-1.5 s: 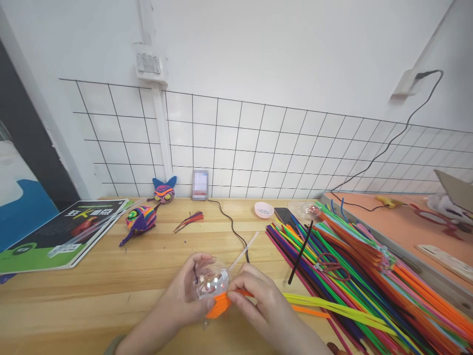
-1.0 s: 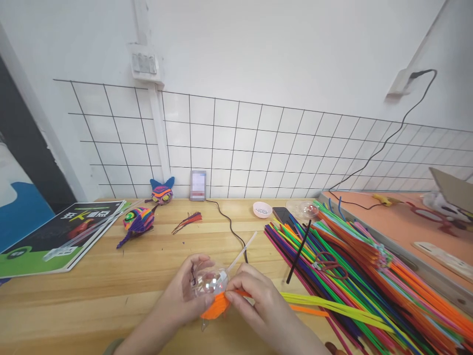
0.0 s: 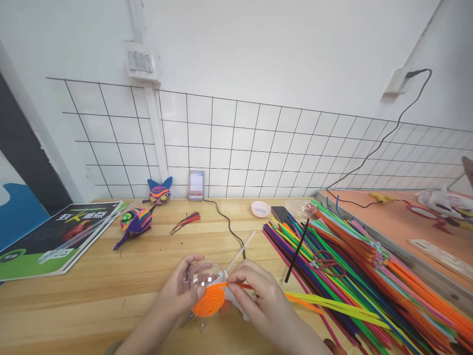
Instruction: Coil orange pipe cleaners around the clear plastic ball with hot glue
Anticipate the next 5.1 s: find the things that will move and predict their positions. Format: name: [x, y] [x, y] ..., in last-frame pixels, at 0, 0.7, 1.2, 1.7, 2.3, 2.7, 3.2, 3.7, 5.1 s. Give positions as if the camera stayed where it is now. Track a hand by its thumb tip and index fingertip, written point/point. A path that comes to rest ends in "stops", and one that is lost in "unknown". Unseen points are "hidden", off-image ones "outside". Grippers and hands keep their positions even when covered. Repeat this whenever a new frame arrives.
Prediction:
clear plastic ball with orange pipe cleaner coil: [208, 291] [209, 289] [209, 288] [207, 286] [207, 283] [207, 283] [206, 281] [208, 281] [212, 285]
left hand: [208, 279]/[202, 259] [207, 277]/[203, 259] [207, 277]/[202, 259] [202, 272]/[202, 260] [201, 272]/[196, 259] [200, 271]/[198, 255] [198, 272]/[196, 254] [196, 273]/[196, 252] [198, 272]/[204, 260]
right hand: [234, 284]/[229, 293] [232, 286]/[224, 294] [231, 285]/[222, 292] [233, 290]/[214, 279] [230, 290]/[212, 279] [231, 288]/[212, 278] [230, 288]/[215, 275] [214, 306]/[221, 271] [219, 299]/[221, 276]

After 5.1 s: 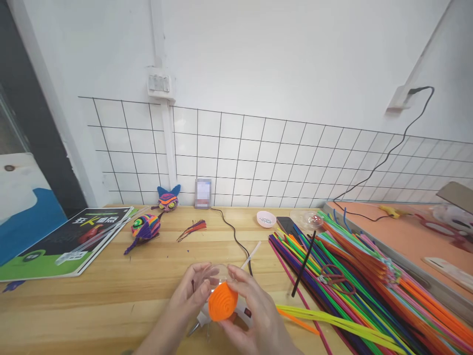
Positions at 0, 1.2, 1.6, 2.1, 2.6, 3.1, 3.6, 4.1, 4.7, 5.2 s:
left hand: [206, 279]/[211, 268] [212, 286]/[210, 270] [206, 283]/[211, 268] [213, 284]/[210, 270] [214, 286]/[210, 272] [213, 283]/[209, 271] [216, 282]/[212, 274] [210, 276]/[217, 279] [220, 286]/[219, 278] [206, 271]/[215, 277]
right hand: [226, 308]/[229, 284] [224, 310]/[228, 283] [228, 308]/[229, 280] [226, 309]/[228, 280] [224, 314]/[226, 282] [223, 313]/[228, 283] [223, 315]/[226, 281] [226, 315]/[224, 282] [220, 317]/[223, 282] [222, 320]/[221, 284]

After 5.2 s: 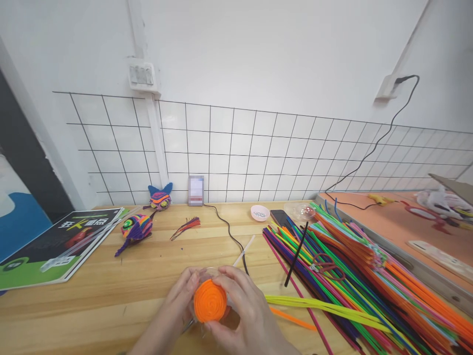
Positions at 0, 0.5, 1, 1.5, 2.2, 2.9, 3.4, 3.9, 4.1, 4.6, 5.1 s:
clear plastic ball with orange pipe cleaner coil: [210, 298] [215, 293] [214, 294] [214, 294] [213, 294] [206, 304] [205, 301] [181, 268] [175, 260] [177, 268] [175, 265]
white hot glue gun: [231, 302] [231, 302] [231, 302] [231, 302] [231, 302] [231, 302] [231, 302] [231, 302] [218, 299] [220, 283] [240, 270]
left hand: [197, 268]/[208, 273] [203, 274]/[208, 269] [204, 276]/[207, 271] [205, 277]/[206, 271] [204, 279]/[207, 270] [207, 296]/[212, 267] [206, 300]/[209, 266] [180, 257]/[183, 243] [170, 249]/[181, 242] [170, 259]/[183, 242] [172, 257]/[173, 235]
right hand: [215, 316]/[212, 281] [221, 311]/[217, 276] [219, 312]/[215, 278] [216, 315]/[216, 278] [216, 314]/[216, 279] [212, 321]/[206, 295] [212, 317]/[209, 281] [240, 284]/[233, 283] [230, 288]/[233, 301] [227, 295]/[230, 305] [237, 287]/[244, 291]

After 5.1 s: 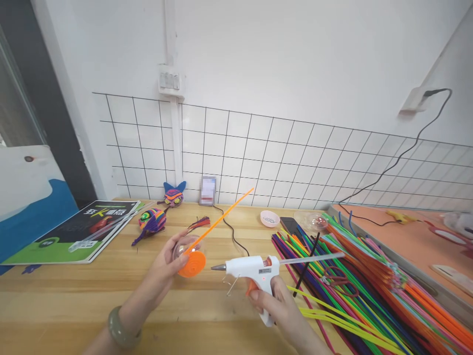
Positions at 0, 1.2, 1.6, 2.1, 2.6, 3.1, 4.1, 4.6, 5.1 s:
clear plastic ball with orange pipe cleaner coil: [189, 258] [198, 267] [198, 268] [199, 268] [199, 268] [198, 267] [199, 267] [188, 252] [195, 260]
white hot glue gun: [251, 271] [248, 283] [247, 284] [247, 285] [248, 285] [249, 284] [249, 283] [247, 276] [232, 308]
left hand: [188, 251]/[187, 230] [200, 268]/[197, 238] [201, 270]/[198, 239] [201, 269]/[198, 240] [201, 269]/[199, 239] [199, 267]/[198, 238] [200, 267]/[198, 239] [185, 246]/[185, 231] [199, 258]/[192, 234]
right hand: [248, 286]/[254, 292] [237, 292]/[239, 282] [236, 292]/[238, 288] [236, 292]/[238, 291] [236, 292]/[238, 292] [238, 291]/[240, 286] [238, 290]/[238, 281] [238, 277]/[241, 298] [242, 283]/[248, 302]

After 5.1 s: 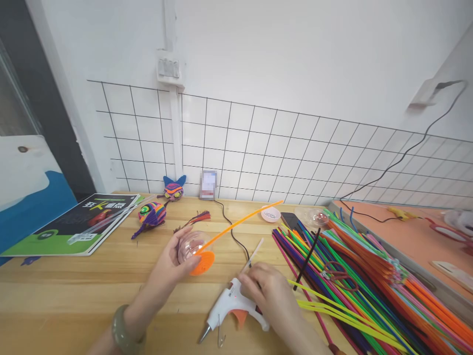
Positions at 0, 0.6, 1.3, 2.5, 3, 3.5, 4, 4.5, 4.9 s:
clear plastic ball with orange pipe cleaner coil: [195, 253] [214, 276] [213, 274] [219, 272] [221, 271] [220, 272] stops
left hand: [200, 252]/[192, 228] [213, 281]/[213, 245] [211, 274]/[210, 244] [206, 263]/[213, 245] [206, 268]/[213, 242] [212, 274]/[216, 245] [211, 273]/[217, 247] [211, 274]/[217, 248] [208, 270]/[216, 249]
right hand: [242, 277]/[248, 295] [256, 278]/[237, 268] [246, 291]/[228, 276] [241, 287]/[232, 270] [243, 286]/[233, 270] [241, 289]/[230, 273] stops

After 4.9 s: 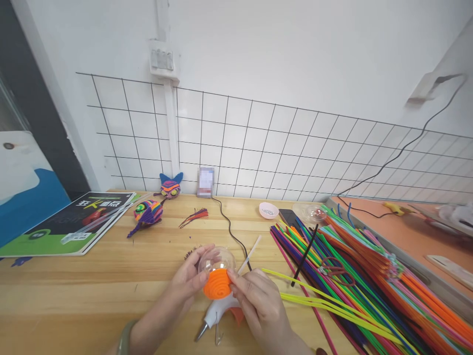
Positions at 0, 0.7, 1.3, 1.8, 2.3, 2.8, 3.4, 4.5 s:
clear plastic ball with orange pipe cleaner coil: [216, 273] [214, 277] [214, 279] [211, 276] [207, 273] [207, 274] [200, 264] [188, 255]
white hot glue gun: [227, 302] [227, 302] [227, 302] [227, 302] [227, 302] [227, 302] [227, 302] [232, 272]
left hand: [205, 269]/[213, 247] [211, 269]/[213, 251] [217, 277]/[212, 256] [212, 271]/[208, 246] [207, 264]/[206, 243] [206, 258]/[207, 247] [196, 248]/[200, 243] [185, 240]/[192, 234]
right hand: [238, 287]/[225, 272] [234, 291]/[221, 278] [230, 294]/[220, 284] [228, 295]/[227, 289] [237, 289]/[228, 283] [239, 286]/[228, 267] [244, 278]/[237, 274] [231, 283]/[232, 278]

